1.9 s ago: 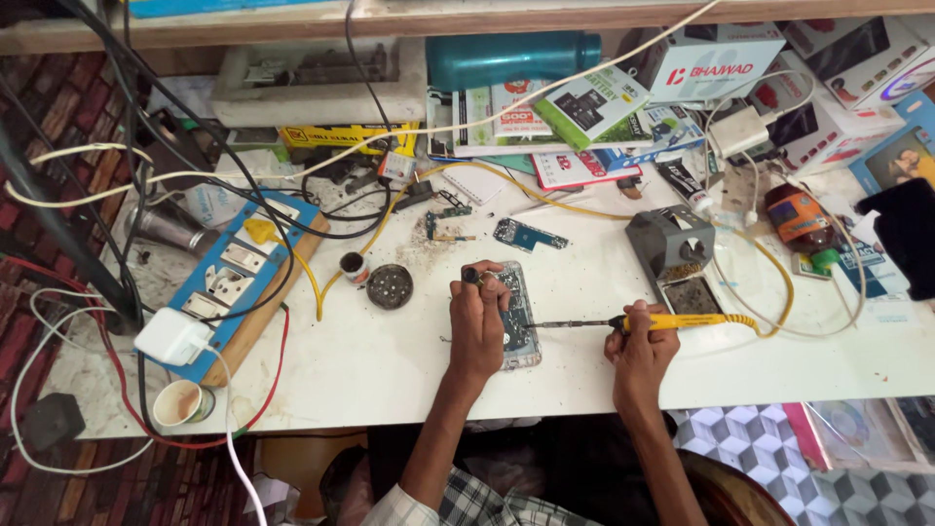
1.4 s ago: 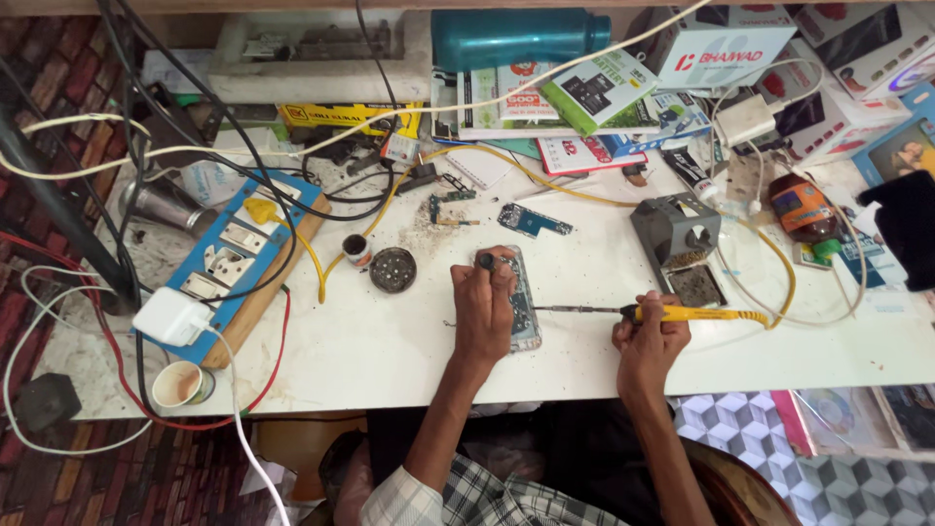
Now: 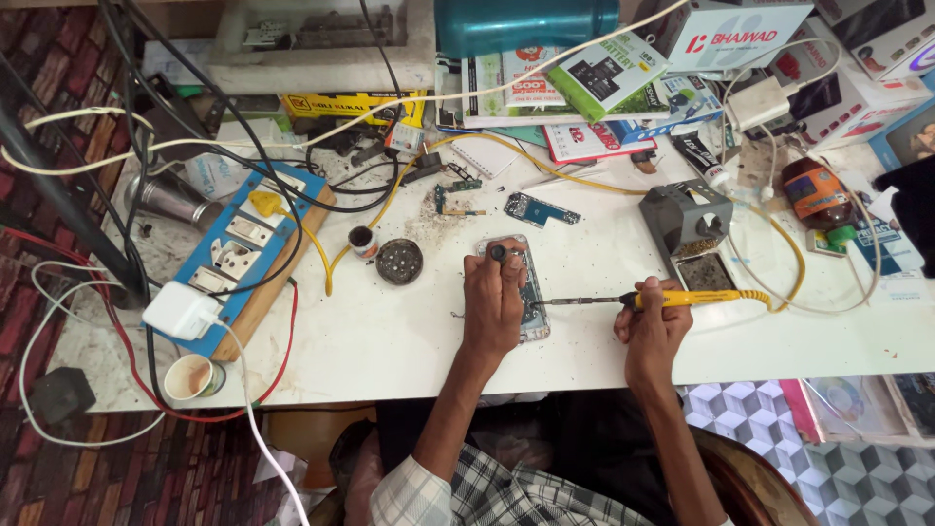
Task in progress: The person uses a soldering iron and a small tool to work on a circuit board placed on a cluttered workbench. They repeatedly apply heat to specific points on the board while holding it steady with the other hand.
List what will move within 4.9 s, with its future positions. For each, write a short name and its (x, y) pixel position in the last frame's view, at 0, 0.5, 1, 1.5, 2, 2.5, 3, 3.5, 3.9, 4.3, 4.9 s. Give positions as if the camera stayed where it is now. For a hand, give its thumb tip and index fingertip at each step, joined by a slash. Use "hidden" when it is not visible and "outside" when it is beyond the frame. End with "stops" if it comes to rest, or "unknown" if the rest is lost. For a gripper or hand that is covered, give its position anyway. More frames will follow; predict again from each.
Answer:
small black-handled screwdriver: (498, 254) (501, 256) (497, 254) (496, 253) (497, 253) (475, 245) stops
left hand: (517, 254)/(531, 250) (518, 255)/(533, 254) (516, 253)/(531, 251) (514, 251)/(528, 253) (513, 251)/(529, 253) (492, 245)/(507, 248) (485, 248)/(506, 247) stops

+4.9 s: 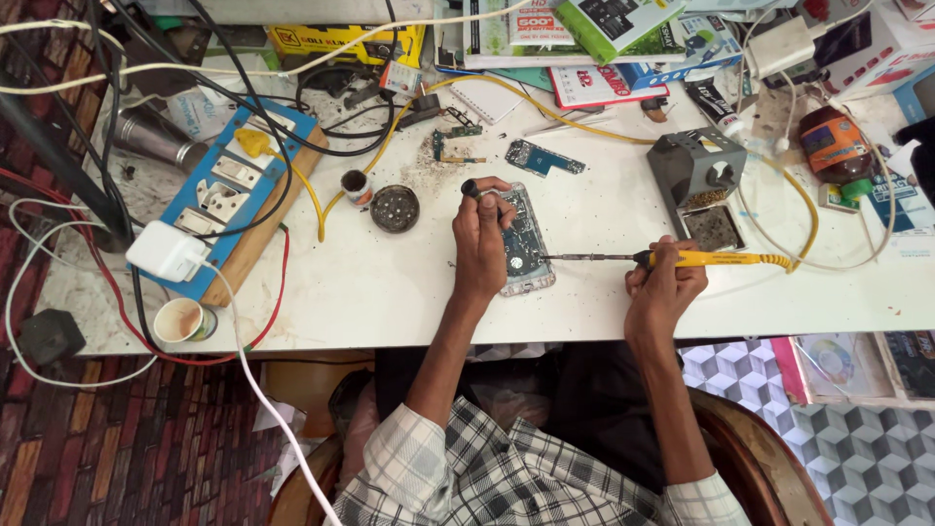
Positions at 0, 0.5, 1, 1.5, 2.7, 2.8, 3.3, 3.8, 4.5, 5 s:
right hand: (669, 235)/(660, 255) (665, 232)/(654, 252) (663, 232)/(648, 252) (663, 231)/(646, 251) (664, 226)/(650, 243) (664, 226)/(650, 246) (660, 224)/(644, 243) stops

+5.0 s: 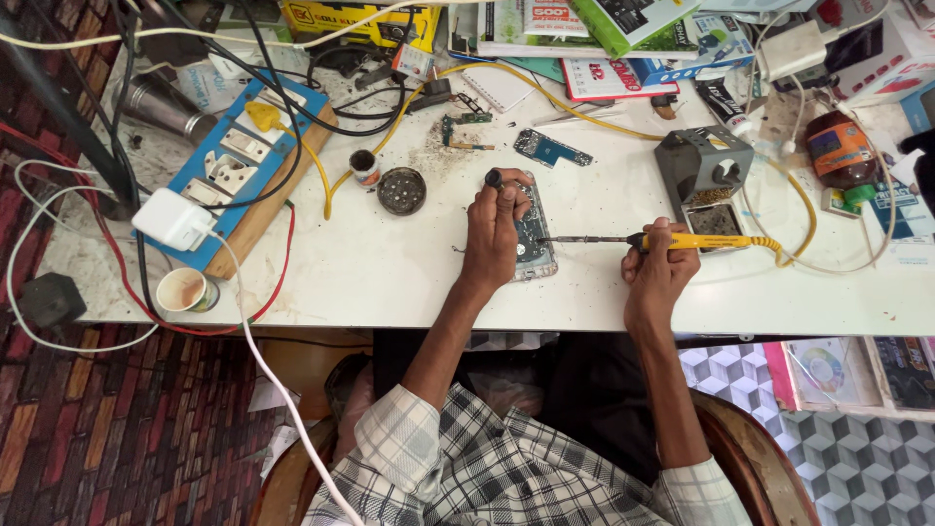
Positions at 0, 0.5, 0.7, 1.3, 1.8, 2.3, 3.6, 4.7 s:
yellow soldering iron: (669, 241) (673, 239) (671, 237) (668, 248) (668, 262) (669, 255) (674, 248) (678, 247)
small black-handled screwdriver: (494, 180) (492, 179) (494, 178) (494, 177) (493, 177) (488, 174) (489, 177) (483, 161)
left hand: (508, 181)/(528, 186) (506, 180)/(528, 184) (508, 181)/(526, 186) (508, 180)/(526, 183) (504, 179)/(525, 182) (503, 177)/(521, 180) (502, 178)/(524, 183) (495, 167)/(519, 165)

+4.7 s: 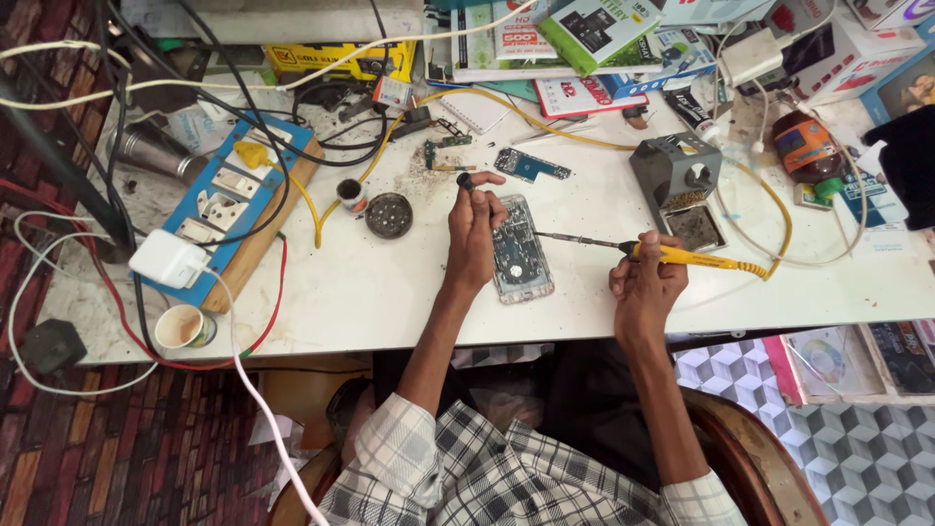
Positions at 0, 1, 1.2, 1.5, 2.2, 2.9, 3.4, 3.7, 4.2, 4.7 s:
yellow soldering iron: (660, 254) (648, 237) stops
right hand: (656, 234)/(643, 244) (639, 217)/(631, 237) stops

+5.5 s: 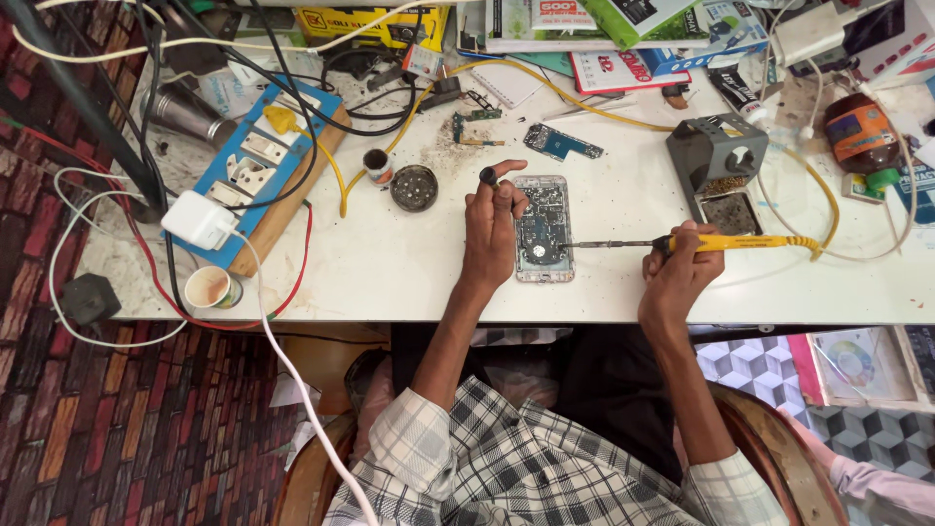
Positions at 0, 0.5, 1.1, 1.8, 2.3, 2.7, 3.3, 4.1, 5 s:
small black-handled screwdriver: (489, 177) (491, 178) (491, 180) (487, 186) (489, 225) (478, 214) (492, 191) (513, 176) (504, 176)
left hand: (505, 180)/(527, 165) (506, 180)/(528, 164) (507, 180)/(529, 166) (503, 187)/(522, 169) (506, 229)/(525, 213) (499, 214)/(518, 197) (509, 192)/(525, 177) (530, 176)/(547, 169) (523, 177)/(537, 166)
right hand: (690, 223)/(683, 240) (690, 218)/(680, 236) (690, 216)/(679, 235) (713, 221)/(698, 229) (716, 230)/(695, 230) (704, 223)/(689, 228) (700, 224)/(685, 225) (683, 207)/(666, 228) (679, 208)/(665, 230)

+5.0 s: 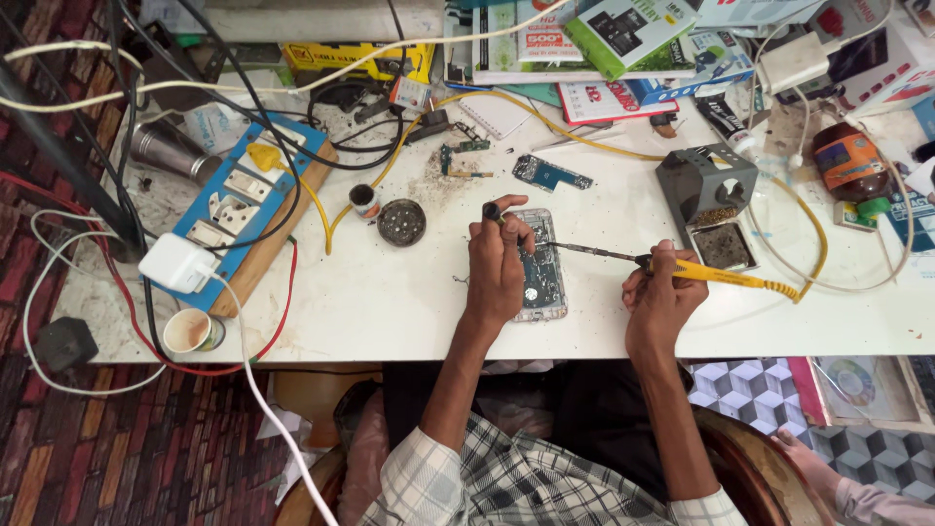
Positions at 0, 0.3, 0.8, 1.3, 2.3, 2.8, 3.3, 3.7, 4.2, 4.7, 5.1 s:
yellow soldering iron: (675, 267) (674, 265) (673, 264) (671, 259) (667, 242) (659, 243) (685, 259) (700, 307) (686, 306) (694, 306) (701, 292)
right hand: (667, 241)/(654, 262) (666, 240)/(654, 262) (663, 237)/(656, 261) (662, 234)/(653, 260) (657, 219)/(645, 246) (647, 222)/(640, 242) (682, 232)/(671, 263) (701, 279)/(689, 300) (681, 281)/(674, 301) (693, 284)/(684, 300) (694, 275)/(685, 281)

